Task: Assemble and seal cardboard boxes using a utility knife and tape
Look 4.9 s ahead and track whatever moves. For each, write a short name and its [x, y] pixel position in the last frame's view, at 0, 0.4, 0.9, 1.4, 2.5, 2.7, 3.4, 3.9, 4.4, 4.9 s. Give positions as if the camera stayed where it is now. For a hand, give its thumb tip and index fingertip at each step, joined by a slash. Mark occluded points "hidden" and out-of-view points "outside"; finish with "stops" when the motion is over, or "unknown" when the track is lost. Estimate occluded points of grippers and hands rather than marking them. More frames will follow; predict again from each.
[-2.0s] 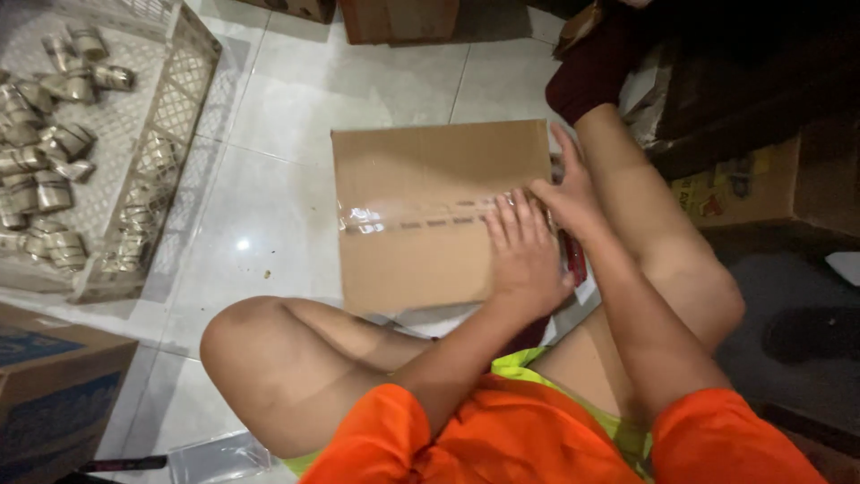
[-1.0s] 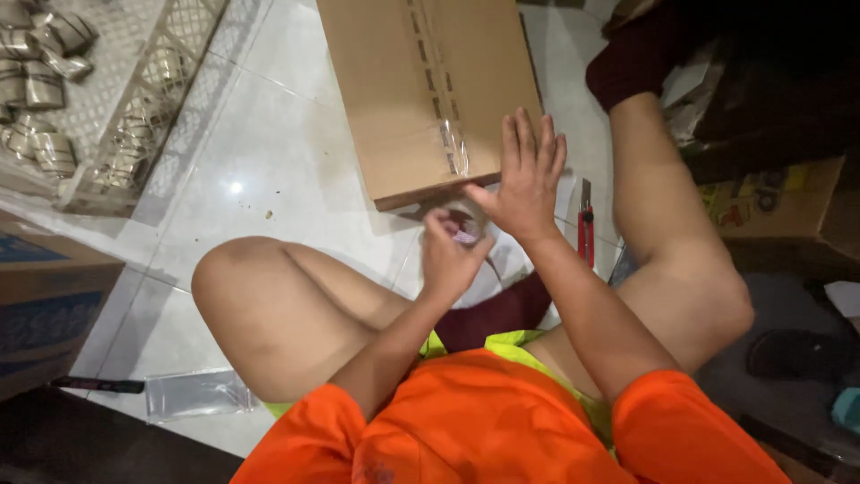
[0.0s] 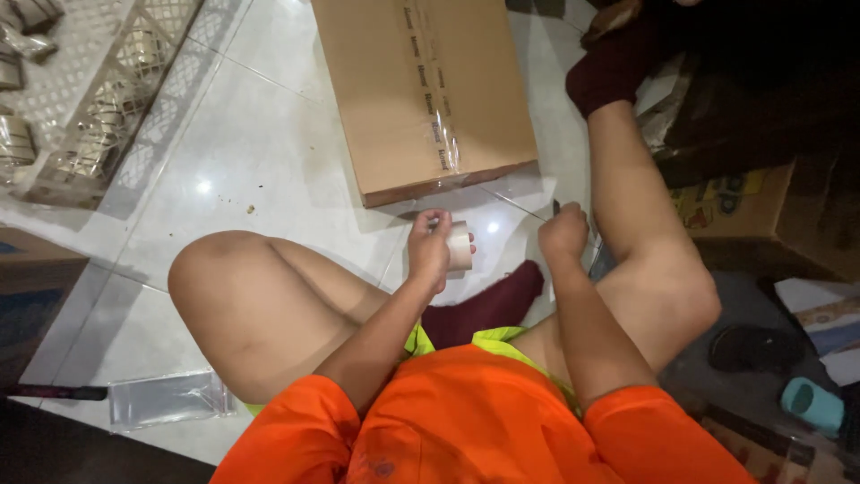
brown cardboard box: [425, 91] [425, 91] [425, 91] [425, 91] [418, 60] [412, 74] [400, 125] stops
roll of clear packing tape: [454, 249] [454, 244] [453, 241] [456, 240] [314, 112] [329, 162] [434, 247] [399, 285] [399, 277] [396, 276]
red utility knife: [559, 222] [543, 277] [537, 258] [479, 231] [516, 242] stops
left hand: [462, 210]/[454, 209] [460, 212]/[462, 212] [457, 211]/[459, 211] [449, 210]/[449, 210] [357, 120]/[292, 90] [384, 170]/[320, 146] [471, 279]/[451, 221] [434, 285]/[425, 248] [432, 246]/[413, 254] [434, 246]/[423, 253]
right hand: [555, 215]/[569, 203] [525, 235]/[545, 233] [526, 231]/[534, 224] [492, 229]/[486, 211] [486, 184]/[490, 166] [534, 148]/[526, 133] [453, 227]/[461, 222] [505, 137]/[510, 136] [508, 134]/[514, 133] [504, 140]/[533, 106]

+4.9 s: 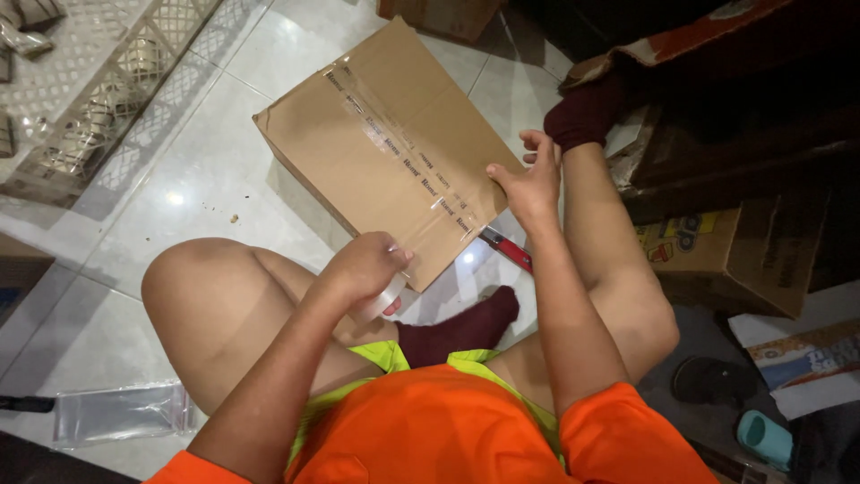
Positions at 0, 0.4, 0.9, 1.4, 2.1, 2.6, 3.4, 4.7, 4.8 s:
roll of clear packing tape: [382, 294] [383, 296] [386, 295] [382, 297] [382, 299] [386, 298] [379, 299] [356, 273] [344, 265]
red utility knife: [507, 247] [507, 247] [507, 247] [507, 247] [507, 247] [524, 261] [423, 304] [324, 193] [305, 166]
left hand: [421, 267]/[409, 274] [413, 261]/[410, 270] [413, 262]/[411, 273] [411, 258]/[403, 267] [416, 266]/[410, 278] [411, 257]/[407, 268] [402, 262]/[401, 269] [382, 228]/[378, 234] [379, 225]/[369, 225]
right hand: [489, 173]/[517, 145] [479, 161]/[530, 140] [436, 223]/[511, 173] [510, 165]/[564, 148] [512, 209]/[538, 187] [540, 228]/[541, 212] [478, 297]/[475, 288] [398, 206]/[405, 201] [394, 191]/[401, 182]

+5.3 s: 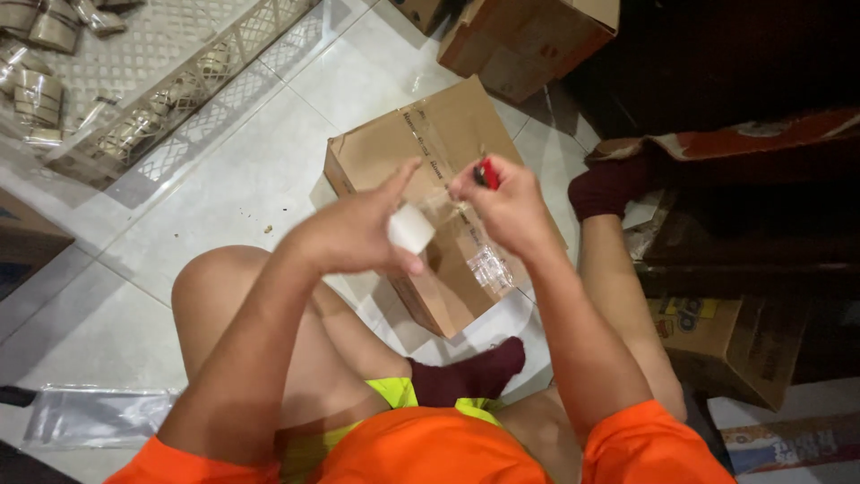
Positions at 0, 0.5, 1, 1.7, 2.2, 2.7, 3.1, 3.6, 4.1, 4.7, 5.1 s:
brown cardboard box: [443, 202] [443, 202] [443, 202] [443, 202] [443, 202] [443, 202] [443, 202] [443, 202] [443, 202] [450, 205] [491, 186]
roll of clear packing tape: [408, 230] [353, 192] [340, 194] [343, 197] [343, 197] [348, 197] [343, 202] [314, 143] [315, 141] [312, 144] [327, 159]
red utility knife: [486, 173] [500, 94] [497, 92] [505, 97] [506, 108] [435, 189] [412, 196] [484, 153] [484, 140] [579, 143] [638, 274]
left hand: [424, 274]/[411, 183] [400, 192]/[365, 176] [374, 169]/[363, 183] [374, 175]/[363, 181] [374, 172]/[361, 177] [379, 178]/[367, 177] [379, 183]/[360, 176] [350, 146]/[316, 127] [353, 159]/[314, 124] [352, 161]/[314, 129] [365, 188]/[324, 143]
right hand: [457, 180]/[461, 180] [470, 114]/[477, 114] [468, 109]/[477, 111] [454, 105]/[514, 84] [475, 108]/[506, 112] [437, 207]/[434, 212] [432, 221]/[426, 226] [468, 130]/[472, 111] [465, 119]/[474, 103] [557, 144]/[574, 120] [636, 245]/[635, 239]

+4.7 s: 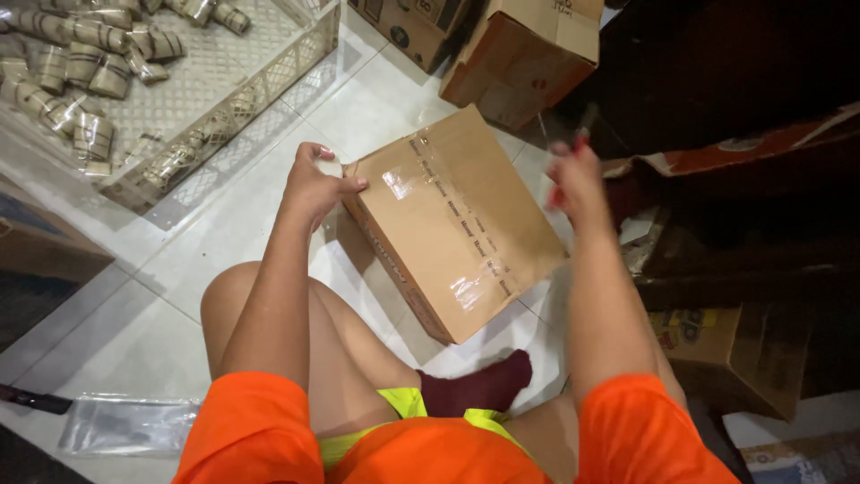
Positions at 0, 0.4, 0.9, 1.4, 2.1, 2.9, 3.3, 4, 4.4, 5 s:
brown cardboard box: [451, 222] [488, 204] [465, 212] [461, 218] [459, 232] [458, 229] [458, 230] [460, 230] [460, 230] [451, 234]
roll of clear packing tape: [327, 169] [340, 181] [355, 208] [335, 206] [365, 167] [510, 239] stops
red utility knife: [570, 164] [627, 281] [562, 296] [522, 300] [551, 299] stops
left hand: [363, 183]/[328, 156] [374, 206]/[337, 167] [353, 187]/[328, 180] [382, 232]/[316, 183] [420, 205]/[397, 175] [325, 176]/[320, 183] [329, 178]/[324, 185] [328, 178]/[323, 183] [328, 177]/[323, 182] [358, 207]/[317, 186]
right hand: [550, 166]/[565, 145] [627, 256]/[627, 251] [588, 264]/[574, 265] [541, 263]/[555, 269] [465, 246]/[497, 213] [526, 242]/[535, 229] [527, 243]/[533, 229] [525, 242]/[532, 230] [524, 243]/[533, 229] [516, 253]/[537, 224]

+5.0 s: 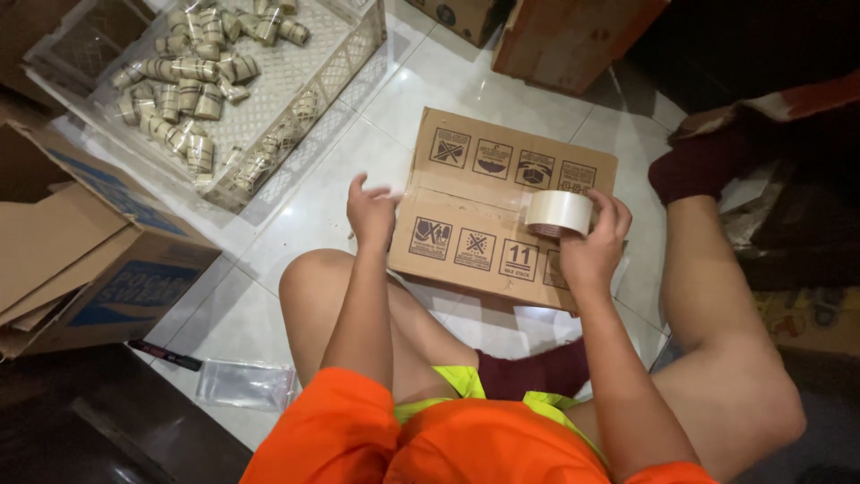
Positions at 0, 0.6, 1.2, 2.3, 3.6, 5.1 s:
brown cardboard box: [501, 211] [492, 216] [487, 213] [504, 220] [505, 219] [491, 162]
roll of clear packing tape: [559, 214] [549, 221] [642, 247] [635, 252] hidden hidden
left hand: [404, 191]/[367, 176] [552, 152]/[539, 138] [523, 186]/[532, 143] [611, 291]/[605, 203] [576, 273]/[586, 194] [472, 233]/[410, 201]
right hand: [566, 225]/[589, 192] [562, 237]/[575, 195] [616, 228]/[633, 233] [623, 246]/[634, 247] [580, 262]/[595, 230] [500, 292]/[503, 247]

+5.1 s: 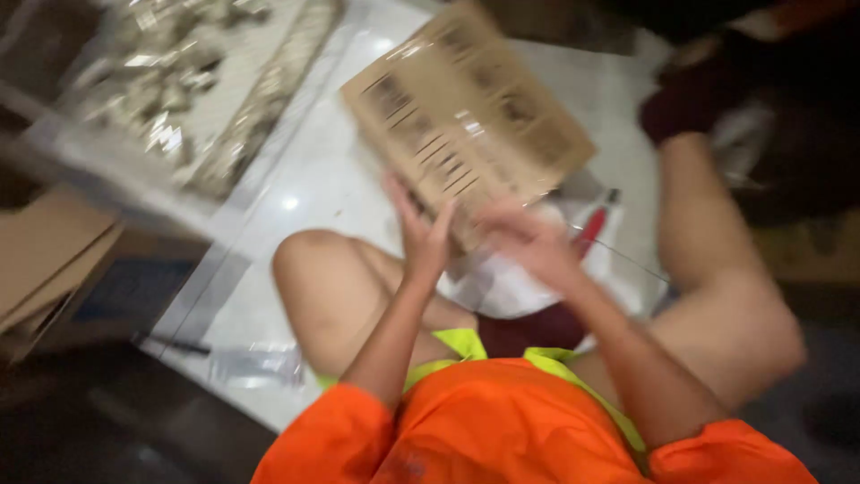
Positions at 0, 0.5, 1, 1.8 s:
brown cardboard box: [468, 124] [507, 101] [502, 110] [503, 115]
left hand: [454, 200]/[390, 173] [437, 188]/[417, 178] [364, 179]/[363, 190] [276, 168]/[284, 186]
right hand: [490, 257]/[488, 211] [525, 198]/[557, 142] [513, 196]/[534, 158] [572, 166]/[568, 154]

